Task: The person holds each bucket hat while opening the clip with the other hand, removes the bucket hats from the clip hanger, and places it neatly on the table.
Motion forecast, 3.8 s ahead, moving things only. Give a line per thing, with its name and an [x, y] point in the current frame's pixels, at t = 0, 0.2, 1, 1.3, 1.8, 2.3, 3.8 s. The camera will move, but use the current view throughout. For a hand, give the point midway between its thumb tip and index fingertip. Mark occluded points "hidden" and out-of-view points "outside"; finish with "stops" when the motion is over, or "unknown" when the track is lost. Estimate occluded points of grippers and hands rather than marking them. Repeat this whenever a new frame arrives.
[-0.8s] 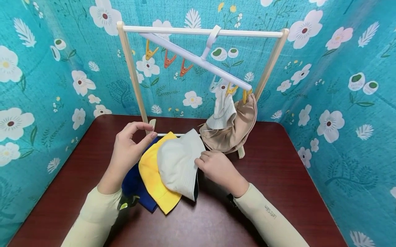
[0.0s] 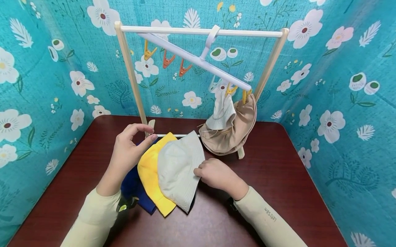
light grey bucket hat with dark lining: [181, 169] [181, 170] [182, 170] [194, 180] stops
left hand: [157, 133] [157, 133] [158, 135] [160, 136] [171, 138] [182, 127] [229, 98]
right hand: [206, 176] [207, 178] [214, 169] [215, 166] [218, 160] [228, 153] [234, 142]

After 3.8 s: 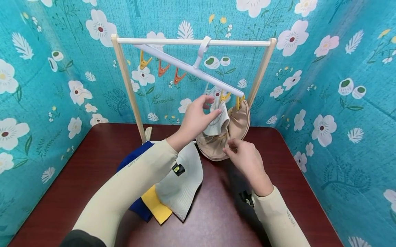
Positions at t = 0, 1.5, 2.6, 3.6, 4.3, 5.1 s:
left hand: [222, 104] [232, 95] stops
right hand: [229, 146] [232, 141] [224, 134] [228, 135] [229, 134] [230, 138]

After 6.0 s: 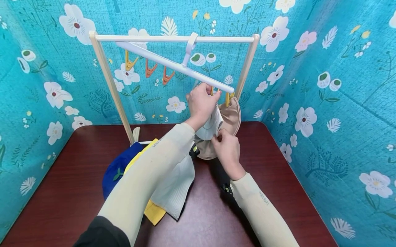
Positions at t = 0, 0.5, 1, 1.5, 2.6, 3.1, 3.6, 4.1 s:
right hand: [219, 138] [220, 140] [221, 143] [225, 144] [231, 142] stops

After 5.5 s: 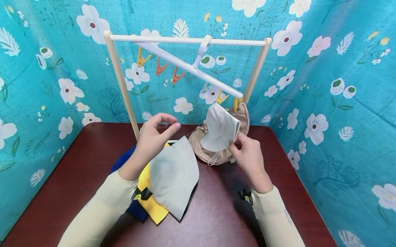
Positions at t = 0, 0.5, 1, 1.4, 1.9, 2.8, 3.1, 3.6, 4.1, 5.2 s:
small white bucket hat with cord: [220, 128] [220, 129] [216, 131] [212, 133] [209, 137] [201, 139] [196, 139] [202, 132] [198, 129] [204, 133]
left hand: [180, 124] [169, 139] [165, 140] [161, 138] [160, 137] [190, 125] [180, 130] [164, 136] [155, 140] [148, 138]
right hand: [235, 143] [235, 143] [231, 147] [225, 150] [221, 156] [212, 165] [211, 164] [217, 152] [223, 143] [229, 142]

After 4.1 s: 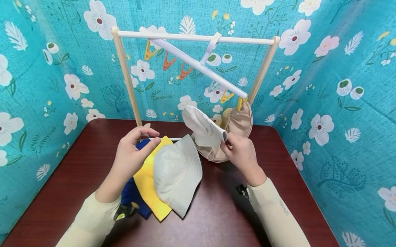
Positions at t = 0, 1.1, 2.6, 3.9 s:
small white bucket hat with cord: [204, 127] [209, 130] [192, 158] [182, 160]
left hand: [161, 137] [154, 135] [150, 134] [148, 134]
right hand: [229, 142] [234, 141] [220, 173] [203, 178]

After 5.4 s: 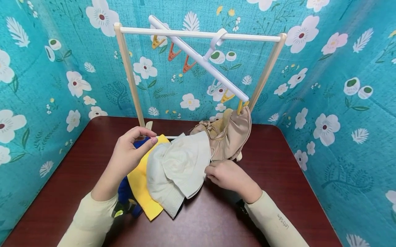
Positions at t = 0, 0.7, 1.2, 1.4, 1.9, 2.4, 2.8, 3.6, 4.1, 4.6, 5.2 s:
small white bucket hat with cord: [186, 161] [197, 170] stops
left hand: [159, 138] [191, 160] [207, 158] [213, 151] [231, 130] [242, 116] [246, 109] [246, 101] [250, 102] stops
right hand: [214, 176] [221, 168] [231, 165] [235, 163] [241, 155] [247, 149] [246, 148] [246, 146] [247, 143] [246, 143] [252, 141]

